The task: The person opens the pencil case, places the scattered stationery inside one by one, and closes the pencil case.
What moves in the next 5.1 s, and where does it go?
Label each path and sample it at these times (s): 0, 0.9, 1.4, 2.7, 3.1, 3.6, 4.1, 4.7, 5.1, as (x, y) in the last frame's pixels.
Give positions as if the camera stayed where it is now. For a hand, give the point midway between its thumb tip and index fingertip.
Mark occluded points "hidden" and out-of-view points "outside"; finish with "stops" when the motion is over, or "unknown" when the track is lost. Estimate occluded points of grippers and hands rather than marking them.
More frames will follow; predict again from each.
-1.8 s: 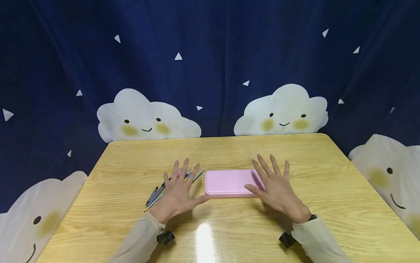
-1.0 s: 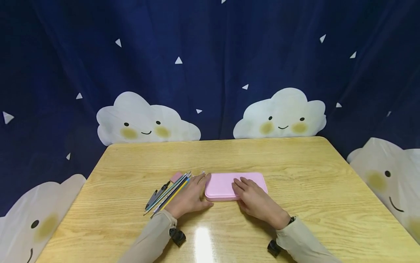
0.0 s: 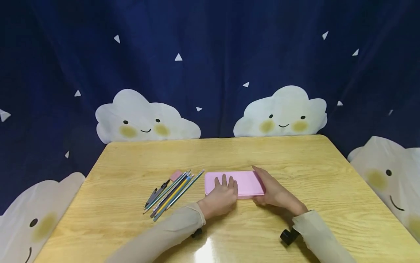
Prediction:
left hand: (235, 191) (224, 184) (221, 184) (220, 183) (216, 180) (212, 180) (215, 182) (218, 187) (193, 175)
right hand: (256, 182) (243, 187) (234, 189) (238, 189) (243, 171) (254, 150) (260, 159) (267, 180) (268, 181)

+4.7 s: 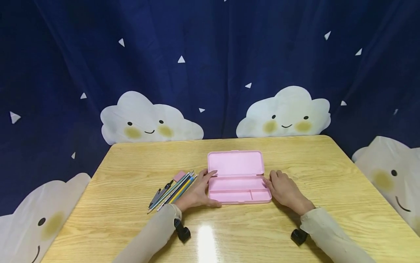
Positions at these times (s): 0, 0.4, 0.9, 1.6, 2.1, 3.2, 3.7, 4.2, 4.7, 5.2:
gray drawing compass: (161, 193) (161, 193) (161, 193) (162, 192) (166, 184) (218, 177) (231, 181) (234, 186) stops
left hand: (221, 187) (195, 175) (168, 184) (164, 192) (173, 183) (222, 177) (236, 179) (240, 184) stops

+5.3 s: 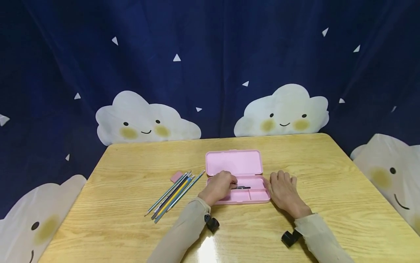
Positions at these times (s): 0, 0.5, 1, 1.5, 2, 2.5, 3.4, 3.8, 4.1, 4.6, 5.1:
gray drawing compass: (234, 188) (234, 187) (233, 186) (233, 197) stops
teal and silver striped pencil: (167, 193) (167, 193) (167, 193) (167, 193) (167, 193) (167, 193) (167, 193) (168, 192) (165, 191) (178, 184) (203, 183)
left hand: (237, 186) (238, 187) (236, 183) (236, 192) (237, 196) (237, 192) (165, 193) (167, 197) (165, 194) (176, 188) (201, 185)

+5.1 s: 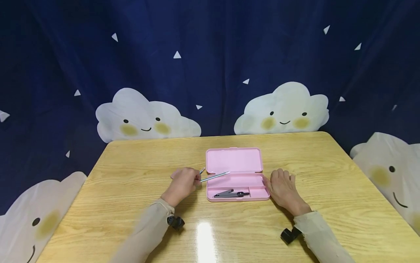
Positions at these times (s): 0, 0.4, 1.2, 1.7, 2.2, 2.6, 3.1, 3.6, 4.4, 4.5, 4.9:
teal and silver striped pencil: (203, 180) (218, 182) (230, 185) (232, 187) stops
left hand: (201, 182) (216, 183) (227, 184) (229, 186) (230, 189) (230, 185) (202, 185) (185, 191) (182, 193) stops

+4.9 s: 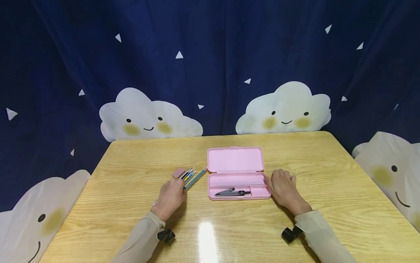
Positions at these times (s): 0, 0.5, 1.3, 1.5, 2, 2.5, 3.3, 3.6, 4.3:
teal striped pencil: (188, 186) (188, 186) (209, 181) (220, 180) (230, 184) (235, 180) (234, 189) (234, 191) (232, 184)
left hand: (183, 191) (183, 190) (203, 185) (213, 183) (224, 183) (229, 181) (226, 190) (226, 193) unknown

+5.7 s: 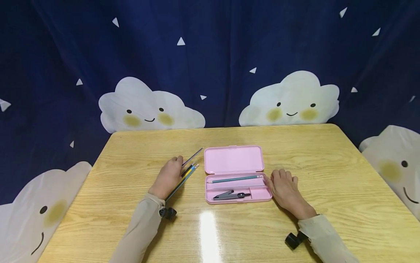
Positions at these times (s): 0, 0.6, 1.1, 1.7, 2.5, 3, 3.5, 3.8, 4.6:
black and silver striped pencil: (181, 166) (223, 180) (237, 182) (236, 186) stops
dark navy pencil: (175, 183) (175, 183) (175, 183) (175, 183) (175, 183) (175, 183) (175, 183) (176, 180) (183, 177)
left hand: (184, 169) (217, 182) (231, 184) (229, 186) (226, 181) (192, 174) (181, 177) (179, 182) (186, 177)

